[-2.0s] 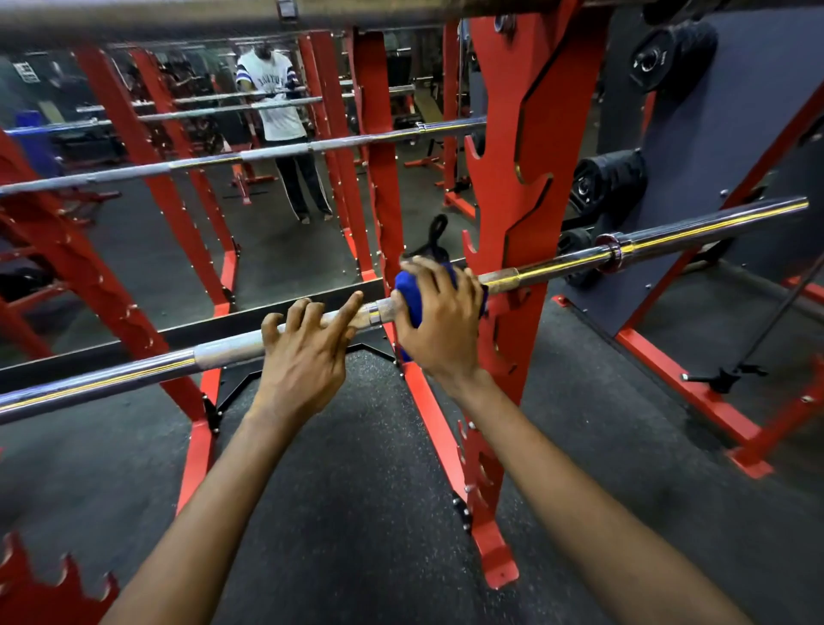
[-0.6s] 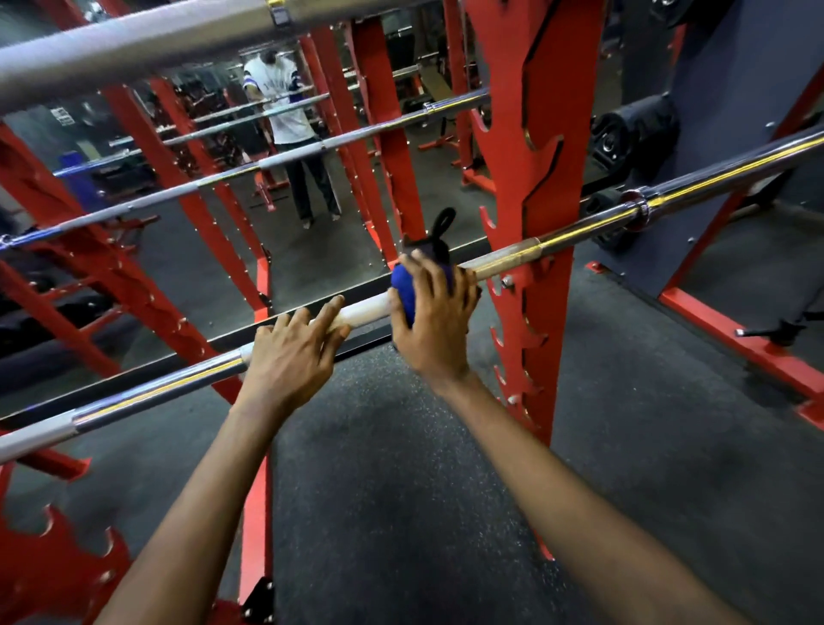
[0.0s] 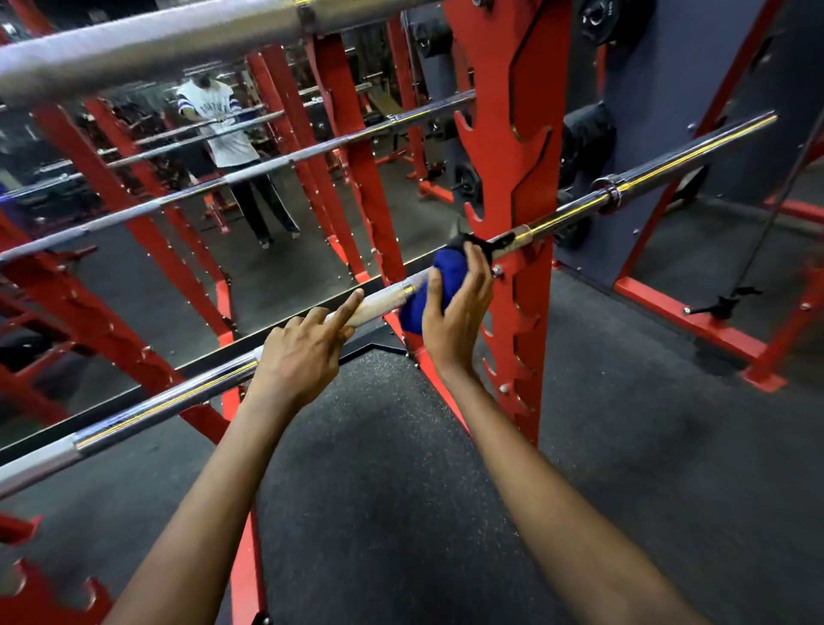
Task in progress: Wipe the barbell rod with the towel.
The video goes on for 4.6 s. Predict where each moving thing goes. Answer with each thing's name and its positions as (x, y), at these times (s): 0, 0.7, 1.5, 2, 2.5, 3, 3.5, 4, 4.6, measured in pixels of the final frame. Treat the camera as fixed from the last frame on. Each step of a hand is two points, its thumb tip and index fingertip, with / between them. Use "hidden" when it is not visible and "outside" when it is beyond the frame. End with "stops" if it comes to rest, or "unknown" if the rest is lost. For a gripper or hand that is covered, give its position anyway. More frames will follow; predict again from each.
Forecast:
blue towel with black trim: (438, 286) (436, 307) (406, 295) (395, 291) (407, 304) (386, 313) (372, 319) (350, 345) (325, 358)
left hand: (348, 328)/(353, 285) (349, 327)/(352, 286) (314, 342)/(320, 300) (295, 356)/(302, 313) (294, 346)/(303, 306) (295, 347)/(302, 311) (277, 354)/(286, 317) (243, 367)/(249, 324) (223, 369)/(237, 336)
right hand: (436, 272)/(465, 250) (481, 280)/(443, 267) (392, 282)/(413, 268) (367, 290)/(380, 267) (352, 272)/(373, 281) (342, 277)/(365, 285) (384, 309)/(414, 301) (373, 333)/(349, 310) (353, 342)/(322, 336)

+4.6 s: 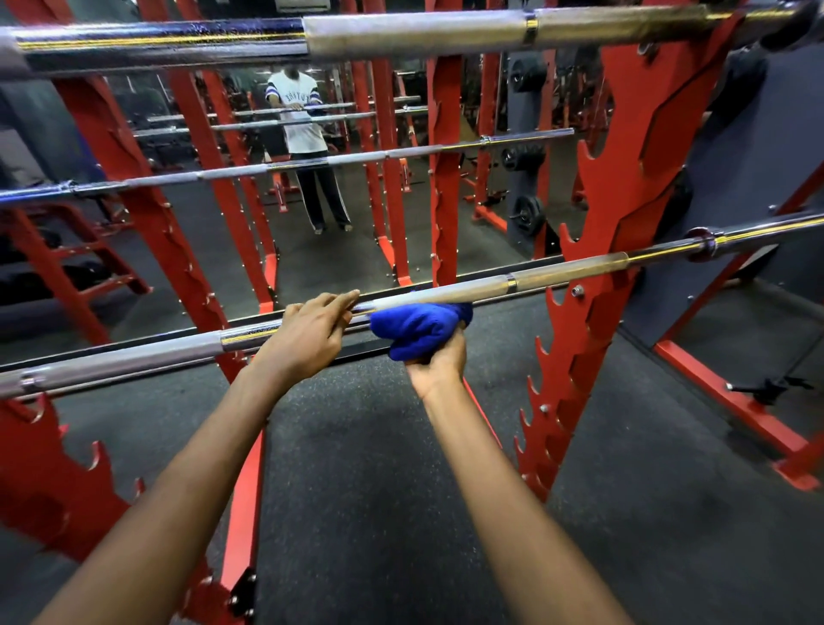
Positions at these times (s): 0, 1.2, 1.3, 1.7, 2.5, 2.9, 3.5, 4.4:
blue towel with black trim: (421, 326) (419, 298) (404, 298) (402, 304) (318, 316) (339, 311) (328, 318) (336, 340)
left hand: (346, 310)/(359, 286) (304, 337)/(309, 300) (307, 337)/(311, 300) (289, 330)/(286, 302) (263, 333)/(270, 305) (238, 336)/(250, 313) (230, 344)/(243, 320) (230, 340)/(246, 314)
right hand: (451, 317)/(422, 306) (403, 287)/(418, 262) (378, 294)/(392, 270) (380, 282)/(388, 270) (298, 323)/(314, 288) (318, 296)/(332, 271) (316, 312)/(346, 285) (361, 336)/(334, 315)

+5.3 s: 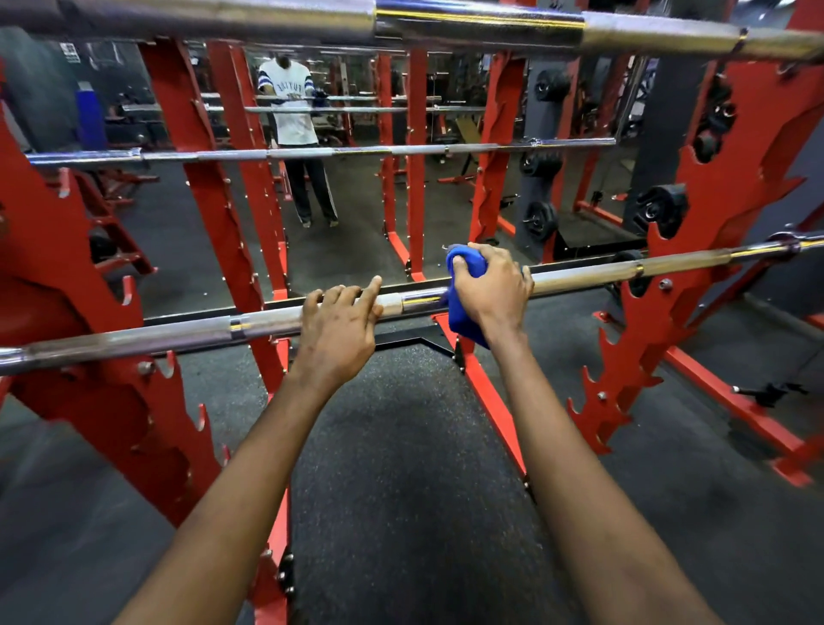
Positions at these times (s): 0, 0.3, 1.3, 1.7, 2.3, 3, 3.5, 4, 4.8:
blue towel with black trim: (471, 291) (408, 300) (378, 305) (405, 298) (404, 322) (375, 335) (378, 304) (346, 310) (274, 318)
left hand: (373, 305)/(373, 277) (336, 301)/(335, 279) (322, 312)/(320, 294) (315, 311)/(317, 294) (311, 312)/(313, 294) (266, 323)/(281, 293) (238, 332)/(260, 294) (223, 335)/(241, 300) (187, 340)/(207, 305)
right hand: (457, 262)/(465, 250) (392, 294)/(405, 262) (362, 296)/(376, 267) (385, 299)/(404, 268) (414, 320)/(445, 310) (403, 326)/(378, 309) (367, 290)/(399, 263) (330, 292)/(353, 259) (259, 318)/(273, 279)

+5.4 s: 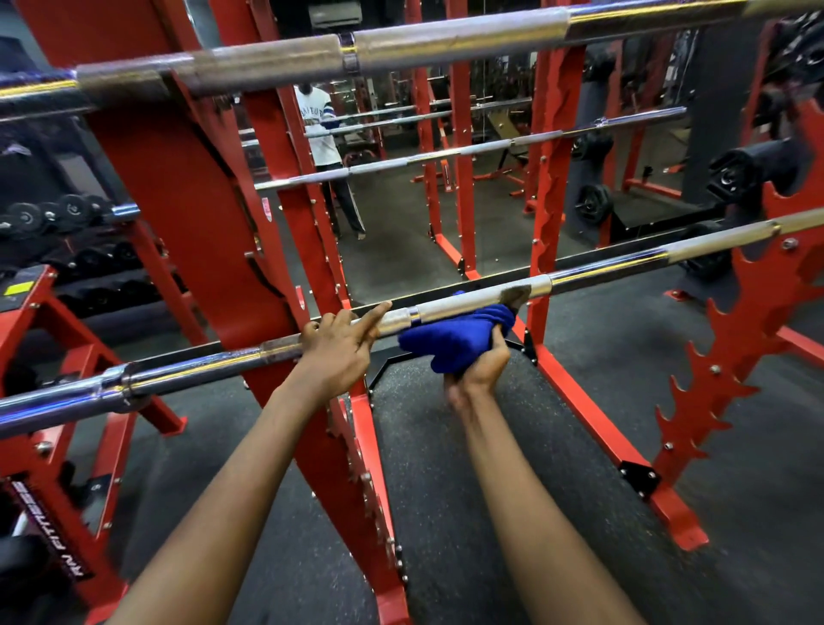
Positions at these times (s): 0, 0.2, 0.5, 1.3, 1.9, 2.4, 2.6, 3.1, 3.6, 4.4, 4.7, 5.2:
blue towel with black trim: (461, 335) (458, 325) (444, 339) (397, 326) (378, 330) (361, 328) (367, 331) (373, 357) (357, 363) (198, 372) (190, 359) (203, 361)
left hand: (372, 324)/(384, 298) (370, 321)/(383, 298) (348, 333)/(363, 304) (304, 365)/(313, 329) (290, 368)/(296, 331) (270, 360)/(277, 329) (267, 369)/(272, 330) (229, 383)/(233, 340) (218, 390)/(223, 342) (133, 388)/(139, 357) (115, 395)/(122, 354) (98, 396)/(113, 362)
right hand: (486, 323)/(464, 302) (475, 313)/(447, 295) (479, 325)/(455, 321) (355, 332)/(359, 291) (346, 337)/(357, 294) (327, 331)/(336, 299) (351, 337)/(372, 293) (388, 345)/(396, 336) (372, 346)/(384, 343) (170, 369)/(194, 331) (164, 366)/(175, 321) (171, 376)/(184, 332)

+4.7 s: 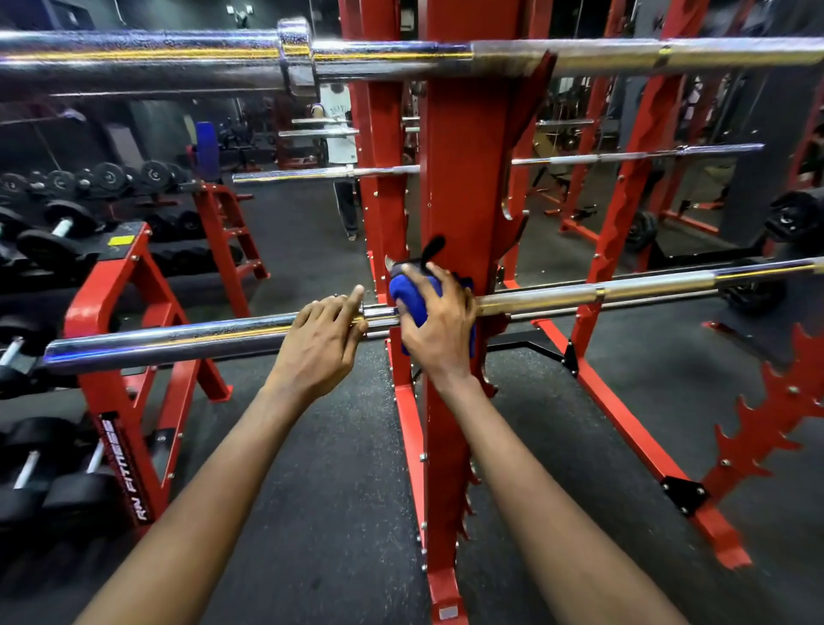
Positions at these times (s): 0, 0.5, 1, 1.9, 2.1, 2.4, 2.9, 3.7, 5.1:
blue towel with black trim: (422, 302) (430, 305) (430, 309) (424, 337) (414, 333) (407, 339) (328, 306) (324, 308) (305, 353)
left hand: (361, 323)/(355, 291) (345, 323)/(341, 298) (354, 324)/(342, 299) (338, 322)/(341, 292) (315, 329)/(326, 293) (297, 335)/(310, 298) (253, 328)/(255, 313) (193, 335)/(201, 320) (193, 334)/(201, 320)
right hand: (400, 304)/(412, 267) (402, 314)/(415, 278) (405, 325)/(422, 285) (436, 324)/(451, 336) (421, 326)/(419, 321) (433, 332)/(416, 327) (313, 301)/(356, 282) (294, 298)/(313, 276) (305, 355)/(338, 345)

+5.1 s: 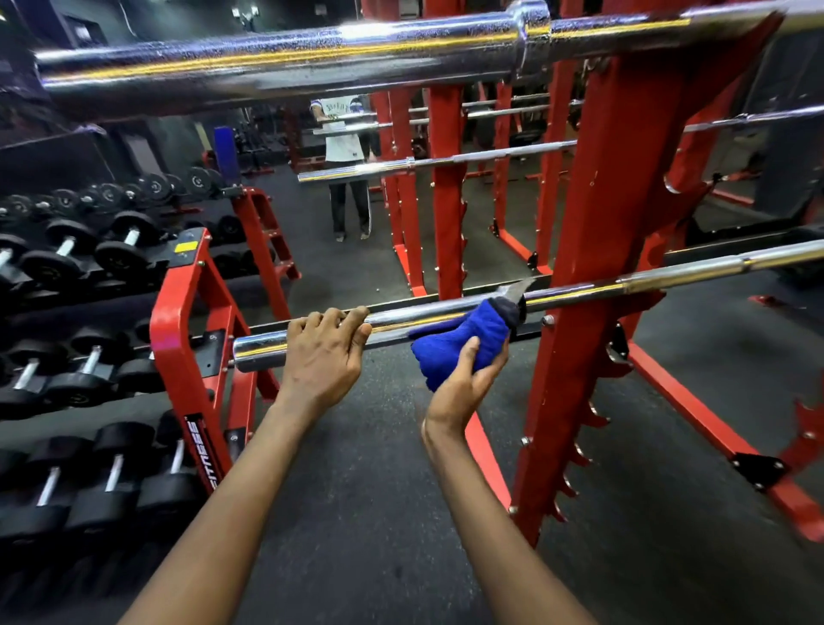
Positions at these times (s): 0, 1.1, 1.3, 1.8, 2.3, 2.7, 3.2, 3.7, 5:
blue towel with black trim: (466, 339) (466, 343) (443, 325) (399, 318) (371, 323) (348, 327) (310, 332) (385, 328) (341, 374)
left hand: (362, 326)/(359, 312) (342, 328)/(341, 307) (310, 337)/(316, 316) (300, 339)/(305, 309) (256, 353)/(255, 313) (252, 358)/(257, 319) (224, 351)/(245, 322) (209, 343)/(246, 323) (195, 340)/(243, 325)
right hand: (474, 340)/(494, 330) (489, 334)/(481, 335) (435, 319)/(472, 310) (379, 316)/(414, 283) (343, 334)/(367, 296) (316, 329)/(337, 296) (281, 337)/(299, 305) (366, 334)/(415, 317) (335, 355)/(367, 358)

